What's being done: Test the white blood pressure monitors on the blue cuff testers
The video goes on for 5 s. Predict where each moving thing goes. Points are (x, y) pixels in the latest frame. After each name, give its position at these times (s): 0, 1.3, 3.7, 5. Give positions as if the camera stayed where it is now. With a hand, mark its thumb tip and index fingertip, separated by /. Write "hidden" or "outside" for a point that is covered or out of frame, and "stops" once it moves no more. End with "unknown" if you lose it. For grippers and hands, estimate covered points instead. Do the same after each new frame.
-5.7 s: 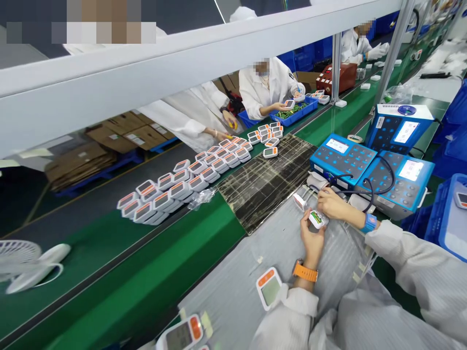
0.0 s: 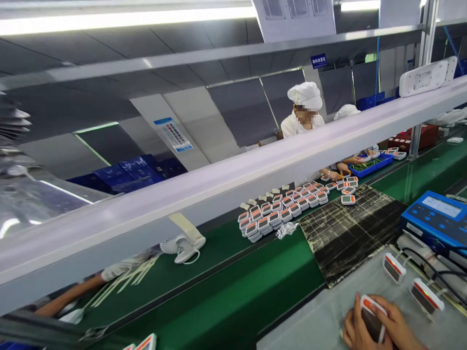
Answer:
white and orange blood pressure monitor: (373, 319) outside outside outside
left hand: (374, 321)/(355, 293) outside outside outside/(455, 301)
right hand: (368, 302)/(360, 302) outside outside outside

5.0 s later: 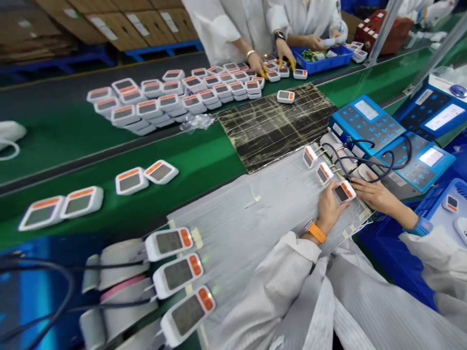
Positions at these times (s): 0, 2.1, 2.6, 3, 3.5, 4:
white and orange blood pressure monitor: (169, 243) (169, 243) (169, 243) (170, 246) (174, 242) (195, 245)
white and orange blood pressure monitor: (42, 213) hidden (239, 227) stops
white and orange blood pressure monitor: (82, 202) hidden (260, 222) stops
white and orange blood pressure monitor: (132, 181) (285, 202) stops
white and orange blood pressure monitor: (161, 172) (303, 191) (305, 196) stops
right hand: (359, 195)/(349, 194) (293, 219)/(278, 200) (205, 239)/(187, 227) (182, 258)/(167, 236) (189, 253)/(174, 235) (211, 255)/(195, 244)

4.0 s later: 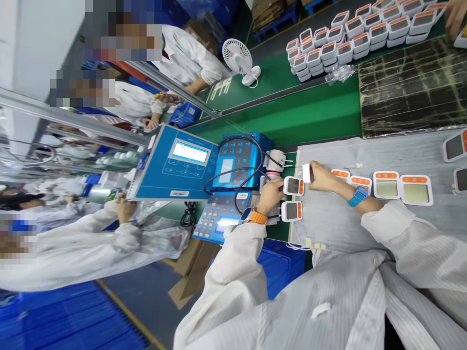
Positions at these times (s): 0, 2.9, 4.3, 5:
white and orange blood pressure monitor: (340, 176) (340, 176) (294, 155) (296, 156)
left hand: (283, 189)/(289, 186) (286, 202)/(282, 189) (289, 154)/(289, 155) (289, 155)/(288, 156)
right hand: (311, 185)/(307, 172) (392, 119)/(378, 119) (296, 151)/(292, 157) (296, 152)/(294, 158)

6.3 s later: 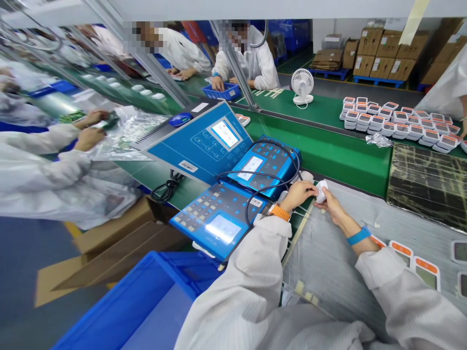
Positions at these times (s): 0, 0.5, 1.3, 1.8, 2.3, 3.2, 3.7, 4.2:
white and orange blood pressure monitor: (377, 242) (377, 242) (362, 242) (318, 216) (316, 217) (316, 217) (314, 216) (314, 212)
left hand: (317, 193)/(317, 194) (316, 203)/(321, 182) (302, 209)/(306, 209) (309, 210)/(309, 210) (310, 209)/(310, 211) (308, 216)/(309, 218) (307, 214)/(308, 218) (307, 219)/(313, 199)
right hand: (322, 188)/(316, 191) (319, 214)/(323, 199) (346, 243)/(354, 227) (319, 205)/(311, 212) (317, 206)/(309, 212) (317, 206)/(309, 212) (315, 205)/(308, 210) (343, 242)/(347, 228)

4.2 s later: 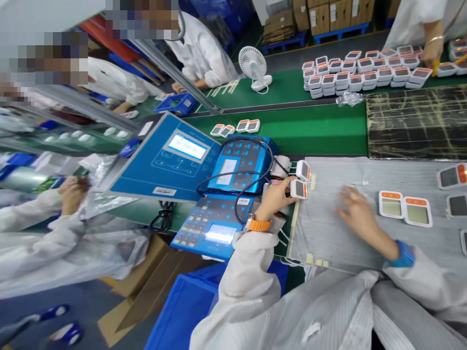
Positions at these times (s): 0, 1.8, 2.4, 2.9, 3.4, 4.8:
white and orange blood pressure monitor: (391, 204) hidden (299, 218) (299, 219) (298, 219) (298, 215)

